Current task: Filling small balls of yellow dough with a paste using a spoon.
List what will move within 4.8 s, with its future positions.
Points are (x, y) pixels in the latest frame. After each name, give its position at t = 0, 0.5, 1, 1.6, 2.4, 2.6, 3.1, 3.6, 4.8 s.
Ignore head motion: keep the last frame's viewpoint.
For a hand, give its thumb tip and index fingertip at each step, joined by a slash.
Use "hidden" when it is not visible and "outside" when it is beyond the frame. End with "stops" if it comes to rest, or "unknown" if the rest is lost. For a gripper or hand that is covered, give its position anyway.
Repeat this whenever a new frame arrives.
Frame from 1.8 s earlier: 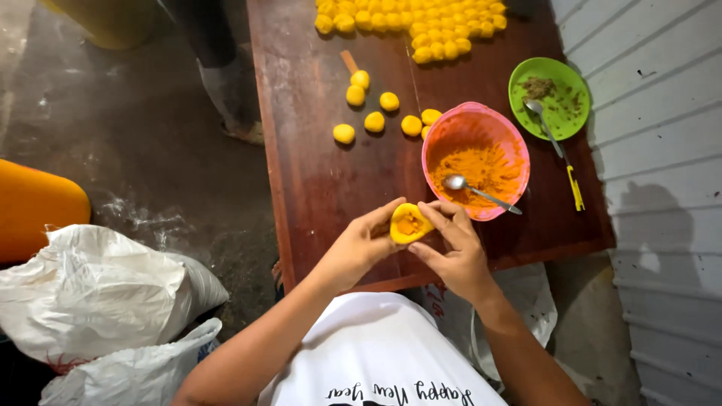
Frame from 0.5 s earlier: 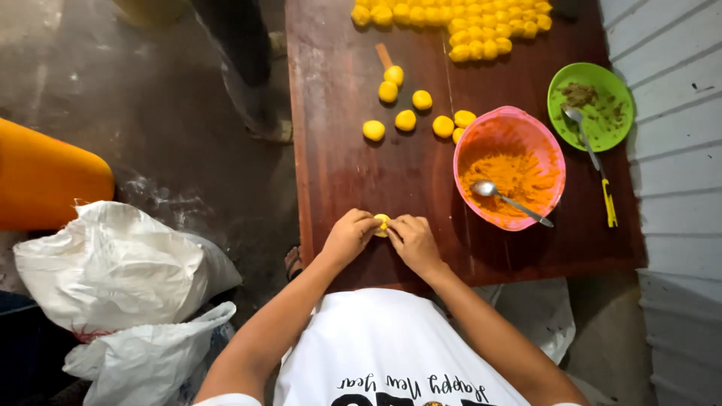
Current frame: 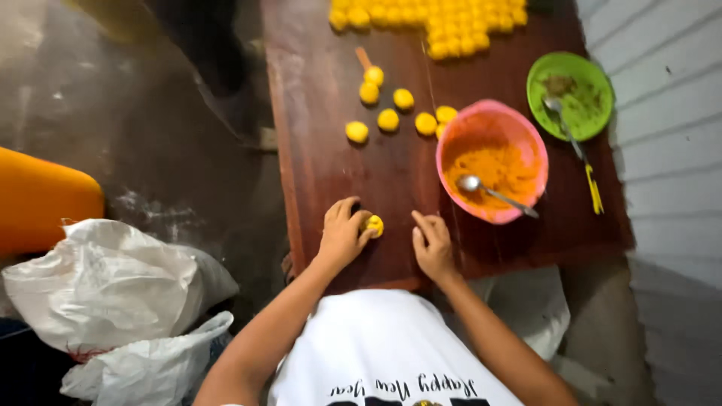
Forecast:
yellow dough ball: (373, 227) (354, 203) (296, 55) (327, 105) stops
yellow dough ball: hidden hidden hidden hidden (389, 88) (353, 188) (330, 195) (339, 213) (333, 216)
yellow dough ball: hidden hidden hidden hidden (403, 106) (368, 192) (424, 176) (392, 173) (392, 173)
left hand: (373, 230)/(366, 213) (351, 201)/(350, 186) (304, 78)/(299, 60) (329, 180)/(325, 161) (324, 174)/(321, 159) (341, 198)/(336, 170) (329, 211)/(341, 195) (347, 219)/(342, 200) (339, 212)/(341, 190)
right hand: (415, 231)/(411, 214) (419, 229)/(413, 219) (421, 228)/(414, 220) (423, 89)/(426, 72) (403, 107)/(400, 94) (371, 200)/(367, 165) (421, 188)/(425, 172) (423, 230)/(421, 214) (500, 194)/(505, 190)

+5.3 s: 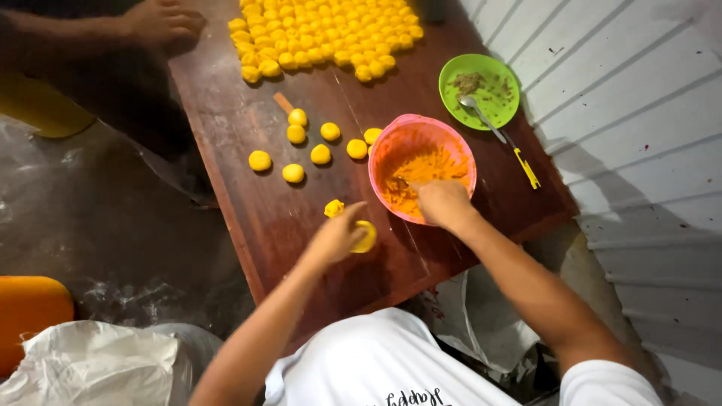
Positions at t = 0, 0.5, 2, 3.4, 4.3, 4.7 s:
metal spoon: (415, 186) (425, 201) (432, 197) stops
yellow dough ball: (363, 236) (365, 232) (358, 236) (337, 261) hidden hidden
left hand: (362, 236)/(361, 208) (362, 228)/(362, 215) (352, 243)/(352, 217) (329, 271)/(325, 267) (332, 267)/(337, 259) (301, 233)/(288, 204)
right hand: (424, 200)/(424, 198) (439, 207)/(424, 199) (371, 254)/(365, 223) (342, 272)/(335, 262) (389, 242)/(378, 235) (389, 244)/(378, 237)

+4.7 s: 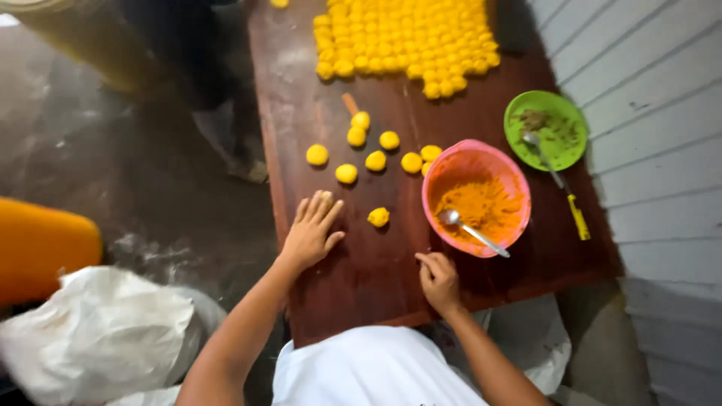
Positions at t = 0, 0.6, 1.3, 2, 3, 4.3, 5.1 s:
metal spoon: (474, 233) (474, 233) (474, 233) (474, 233) (453, 226) (462, 221) (461, 218)
yellow dough ball: hidden hidden (357, 218) (337, 253) (331, 268) (338, 263) (420, 247)
yellow dough ball: hidden hidden (367, 209) (402, 262) stops
left hand: (341, 227)/(337, 196) (317, 192)/(295, 172) (353, 221)/(347, 201) (340, 261)/(340, 241) (359, 229)/(356, 201) (373, 228)/(372, 211) (421, 245)/(426, 229)
right hand: (422, 261)/(414, 252) (420, 83)/(429, 72) (381, 212)/(378, 198) (423, 268)/(424, 253) (466, 231)/(470, 224) (474, 232)/(476, 225) (472, 230)/(473, 233)

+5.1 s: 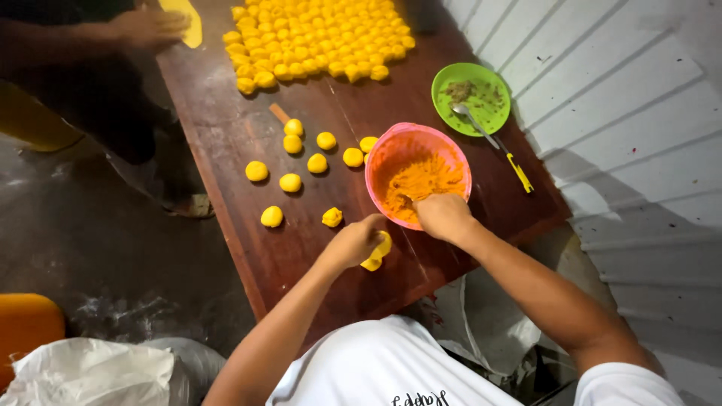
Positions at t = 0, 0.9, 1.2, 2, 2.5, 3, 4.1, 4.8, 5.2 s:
metal spoon: (413, 204) (392, 218) (375, 240) (409, 219) (391, 216) stops
yellow dough ball: (380, 244) (346, 238) (347, 241) (354, 246) (360, 248) (349, 269) (310, 282) hidden hidden
left hand: (380, 241)/(382, 224) (336, 227)/(342, 226) (322, 221)/(345, 229) (352, 247)/(353, 229) (357, 256)/(355, 228) (354, 286)/(344, 253) (310, 287)/(304, 275) (331, 294)/(335, 286) (290, 176)/(265, 156)
right hand: (425, 213)/(428, 215) (423, 236)/(409, 224) (402, 248)/(389, 248) (412, 231)/(403, 209) (366, 270)/(362, 239) (358, 278)/(355, 257) (319, 287)/(310, 273) (391, 269)/(380, 260) (395, 264)/(387, 254)

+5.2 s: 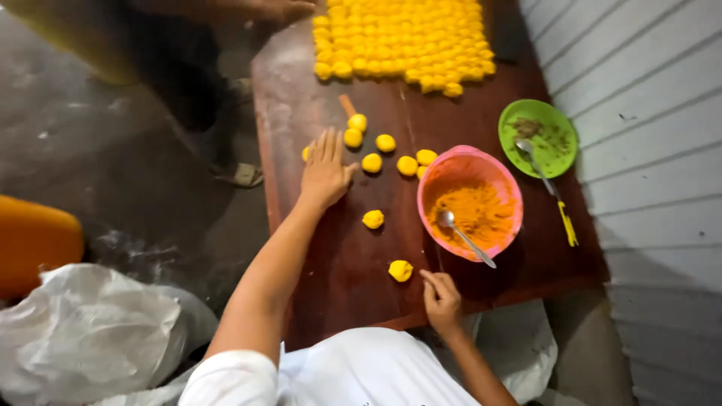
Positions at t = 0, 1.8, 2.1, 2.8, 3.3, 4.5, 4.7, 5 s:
metal spoon: (465, 237) (465, 237) (465, 237) (466, 225) (467, 217) (450, 234) (434, 257) (425, 271)
yellow dough ball: hidden hidden hidden (326, 266) (355, 254) (399, 244) (398, 249) (396, 254)
left hand: (353, 167)/(335, 141) (333, 274)/(335, 254) (362, 238)/(359, 206) (353, 230)/(350, 221) (361, 250)/(358, 238) (383, 227)/(396, 220) (376, 224)/(397, 226) (395, 231)/(402, 231)

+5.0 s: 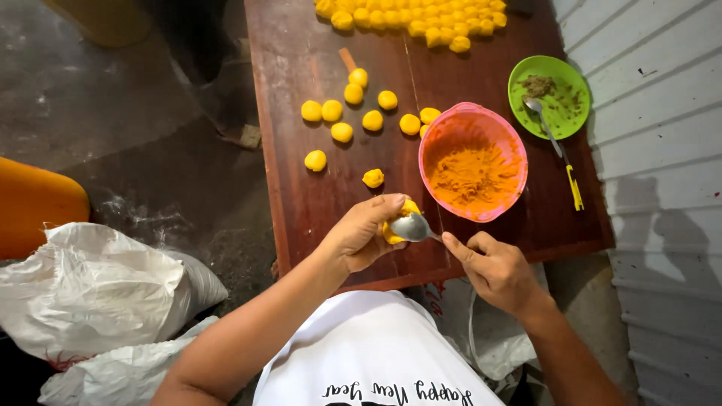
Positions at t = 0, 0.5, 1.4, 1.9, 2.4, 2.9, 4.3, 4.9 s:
metal spoon: (430, 233) (494, 189) (488, 191) stops
yellow dough ball: (373, 177) (373, 177) (373, 177) (373, 177) (373, 177) (373, 177) (349, 195) (342, 213)
yellow dough ball: (400, 221) (394, 212) (410, 223) (351, 238) (345, 233) (342, 233) (372, 141) (372, 141)
left hand: (398, 197)/(406, 198) (391, 193)/(396, 187) (402, 251)/(405, 195) (342, 237)/(352, 225) (340, 240)/(342, 230) (338, 236)/(335, 229) (349, 211)/(354, 191) (377, 204)/(374, 169)
right hand: (463, 250)/(439, 232) (512, 217)/(504, 197) (422, 233)/(424, 207) (360, 247)/(357, 215) (352, 240)/(348, 235) (349, 240)/(343, 232) (423, 236)/(419, 223) (426, 242)/(421, 230)

